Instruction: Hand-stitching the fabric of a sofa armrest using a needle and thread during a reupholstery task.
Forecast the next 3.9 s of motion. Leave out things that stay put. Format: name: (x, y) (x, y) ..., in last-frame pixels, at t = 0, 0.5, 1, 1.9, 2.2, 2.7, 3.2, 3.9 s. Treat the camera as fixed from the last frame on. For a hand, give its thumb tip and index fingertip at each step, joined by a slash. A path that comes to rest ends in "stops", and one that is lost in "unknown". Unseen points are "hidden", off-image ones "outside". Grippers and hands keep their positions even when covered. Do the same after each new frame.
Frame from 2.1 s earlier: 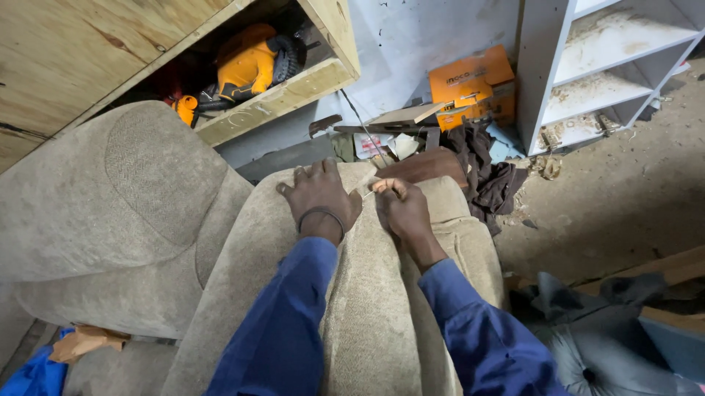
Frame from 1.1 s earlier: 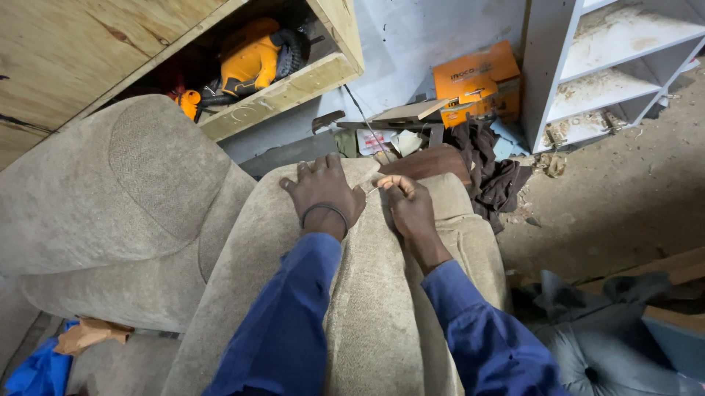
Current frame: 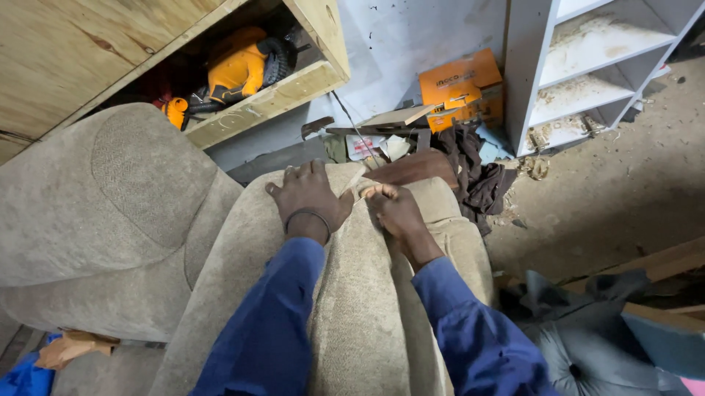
curved metal needle: (359, 198) (363, 190) (363, 178) stops
left hand: (350, 193)/(319, 174) (354, 189)/(320, 172) (350, 186)/(327, 171) (349, 178)/(323, 171) (352, 177)/(322, 168) (348, 176)/(327, 168) (349, 174)/(328, 167) (355, 177)/(332, 170)
right hand: (368, 195)/(362, 196) (368, 189)/(368, 189) (372, 174)/(366, 175) (364, 176)/(360, 180) (368, 174)/(364, 178) stops

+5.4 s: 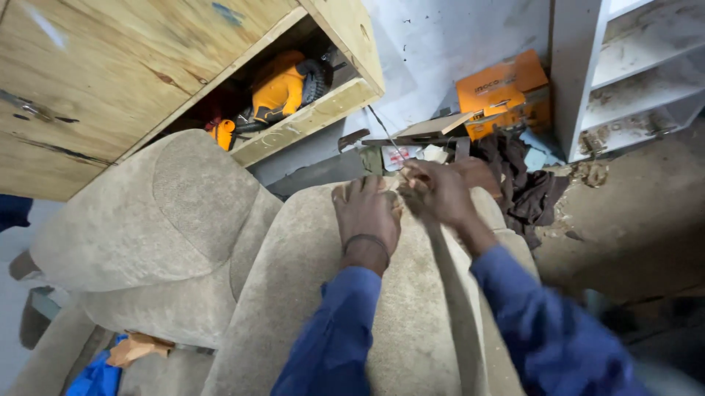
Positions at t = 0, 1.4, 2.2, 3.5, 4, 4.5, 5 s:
curved metal needle: (401, 183) hidden (395, 193) (394, 194) (394, 200) (393, 197) (389, 235)
left hand: (399, 213)/(393, 205) (460, 377)/outside (494, 377)/(467, 389) (374, 225)/(376, 206) (381, 226)/(377, 206) (395, 230)/(387, 212) (384, 230)/(378, 234)
right hand: (413, 186)/(409, 181) (556, 268)/(545, 260) (405, 191)/(401, 200) (409, 186)/(406, 184) (401, 199)/(403, 198) (403, 194)/(402, 196) (383, 250)/(381, 229)

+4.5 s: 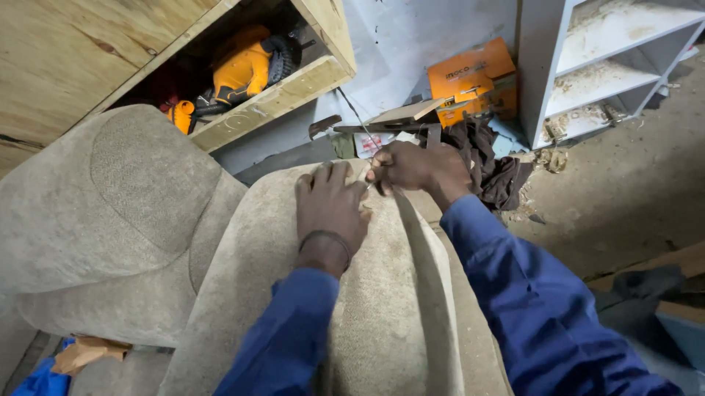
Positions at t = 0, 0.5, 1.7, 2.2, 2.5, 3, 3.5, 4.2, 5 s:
curved metal needle: (367, 183) (363, 221) hidden hidden (361, 172) (379, 189) (367, 196) (371, 190) (369, 188)
thin beige sewing thread: hidden hidden hidden (331, 366) (351, 344) (354, 346) (345, 352) (359, 284) (356, 281)
left hand: (368, 217)/(360, 198) (358, 216)/(352, 220) (316, 366)/outside (336, 385)/outside outside (315, 376)/outside (342, 354)/outside (371, 383)/outside (365, 385)/outside
right hand: (377, 179)/(375, 182) (357, 237)/(355, 215) (430, 201)/(422, 195) (357, 165)/(359, 176) (355, 169)/(357, 176) (397, 185)/(386, 178) (385, 187)/(377, 186) (389, 180)/(380, 182) (376, 180)/(369, 188)

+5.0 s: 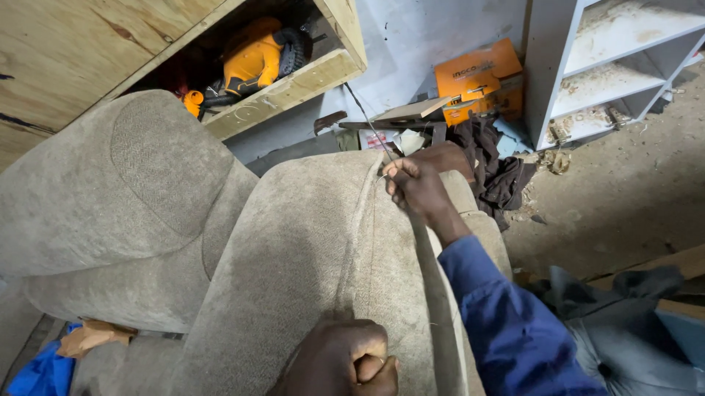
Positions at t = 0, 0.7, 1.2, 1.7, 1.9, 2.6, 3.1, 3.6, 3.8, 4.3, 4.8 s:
curved metal needle: (383, 176) (379, 175) (379, 172) (378, 180) (380, 175) (382, 178) (381, 170) (390, 170) (380, 175) (381, 209) (382, 196)
left hand: (382, 361)/(344, 372) (383, 361)/(343, 375) (385, 359)/(344, 369) (386, 362)/(346, 371) (387, 360)/(346, 371) (415, 360)/(388, 364) (375, 196)/(373, 182) (375, 201)/(375, 185) (375, 198)/(377, 184) (380, 195)/(371, 209) (365, 279)/(332, 309)
right hand: (390, 168)/(383, 176) (384, 175)/(383, 181) (380, 169)/(388, 172) (379, 180)/(386, 179) (381, 173)/(392, 175) (382, 176)/(394, 178) (383, 171)/(388, 168) (395, 174)/(392, 168) (384, 175)/(384, 178) (377, 218)/(368, 229) (557, 242)/(552, 243)

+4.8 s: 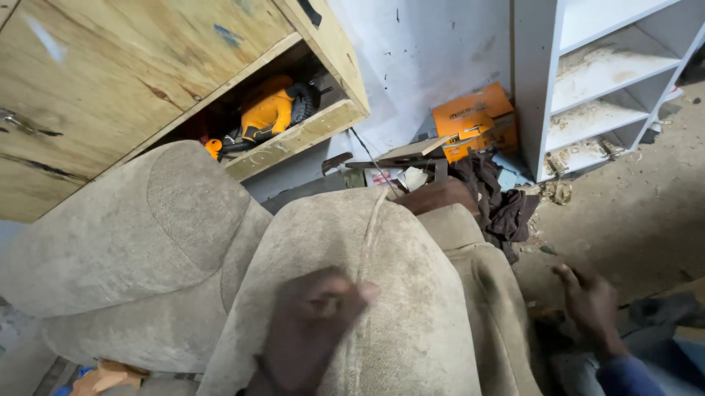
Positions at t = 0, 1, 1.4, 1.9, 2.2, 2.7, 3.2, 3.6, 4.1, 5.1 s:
curved metal needle: (386, 220) (388, 204) (391, 206) (390, 210) (391, 210) (386, 212) (386, 205) (386, 228) hidden hidden
left hand: (373, 292)/(343, 321) (456, 381)/(410, 379) (457, 383)/(417, 383) (371, 252)/(381, 236) (370, 248)/(371, 230) (378, 249)/(379, 224) (381, 226)/(375, 222) (372, 232)/(364, 231) (371, 225)/(359, 230) (347, 284)/(335, 291)
right hand: (561, 263)/(557, 265) (396, 194)/(396, 201) (400, 196)/(399, 202) (400, 200)/(400, 205) (407, 208)/(398, 205) (393, 205)/(390, 203) (391, 204)/(395, 200) (393, 237)/(393, 234) (417, 181)/(422, 182) (448, 218)/(442, 227)

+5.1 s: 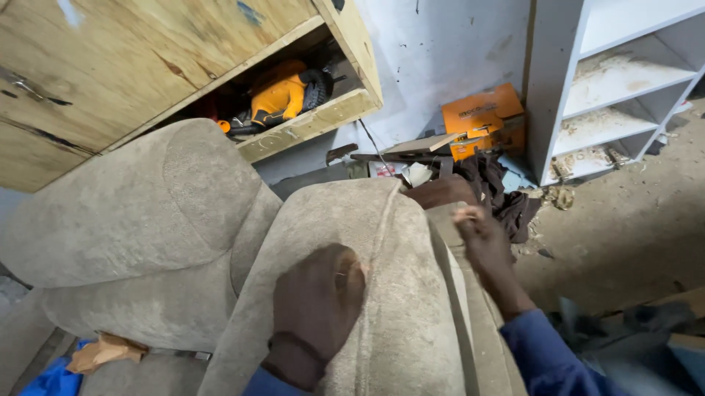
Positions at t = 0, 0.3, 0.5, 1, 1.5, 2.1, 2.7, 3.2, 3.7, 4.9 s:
curved metal needle: hidden (406, 206) (402, 208) (398, 213) (408, 231) (408, 229) (401, 209) (401, 206) (397, 208) (395, 211)
thin beige sewing thread: (345, 276) (361, 278) (365, 265) (371, 244) (398, 218) (398, 243) (387, 230) stops
left hand: (362, 270)/(349, 276) (356, 283)/(344, 282) (359, 269)/(350, 270) (367, 227)/(369, 230) (383, 229)/(383, 227) (389, 254)/(388, 239) (384, 249)/(376, 239) (382, 256)/(376, 237) (378, 258)/(379, 259) (376, 258)/(377, 266)
right hand: (459, 214)/(452, 222) (418, 204)/(415, 209) (417, 204)/(412, 208) (419, 206)/(410, 207) (427, 222)/(417, 222) (422, 216)/(415, 219) (420, 201)/(411, 203) (414, 201)/(406, 204) (416, 202)/(407, 203) (402, 204)/(397, 207)

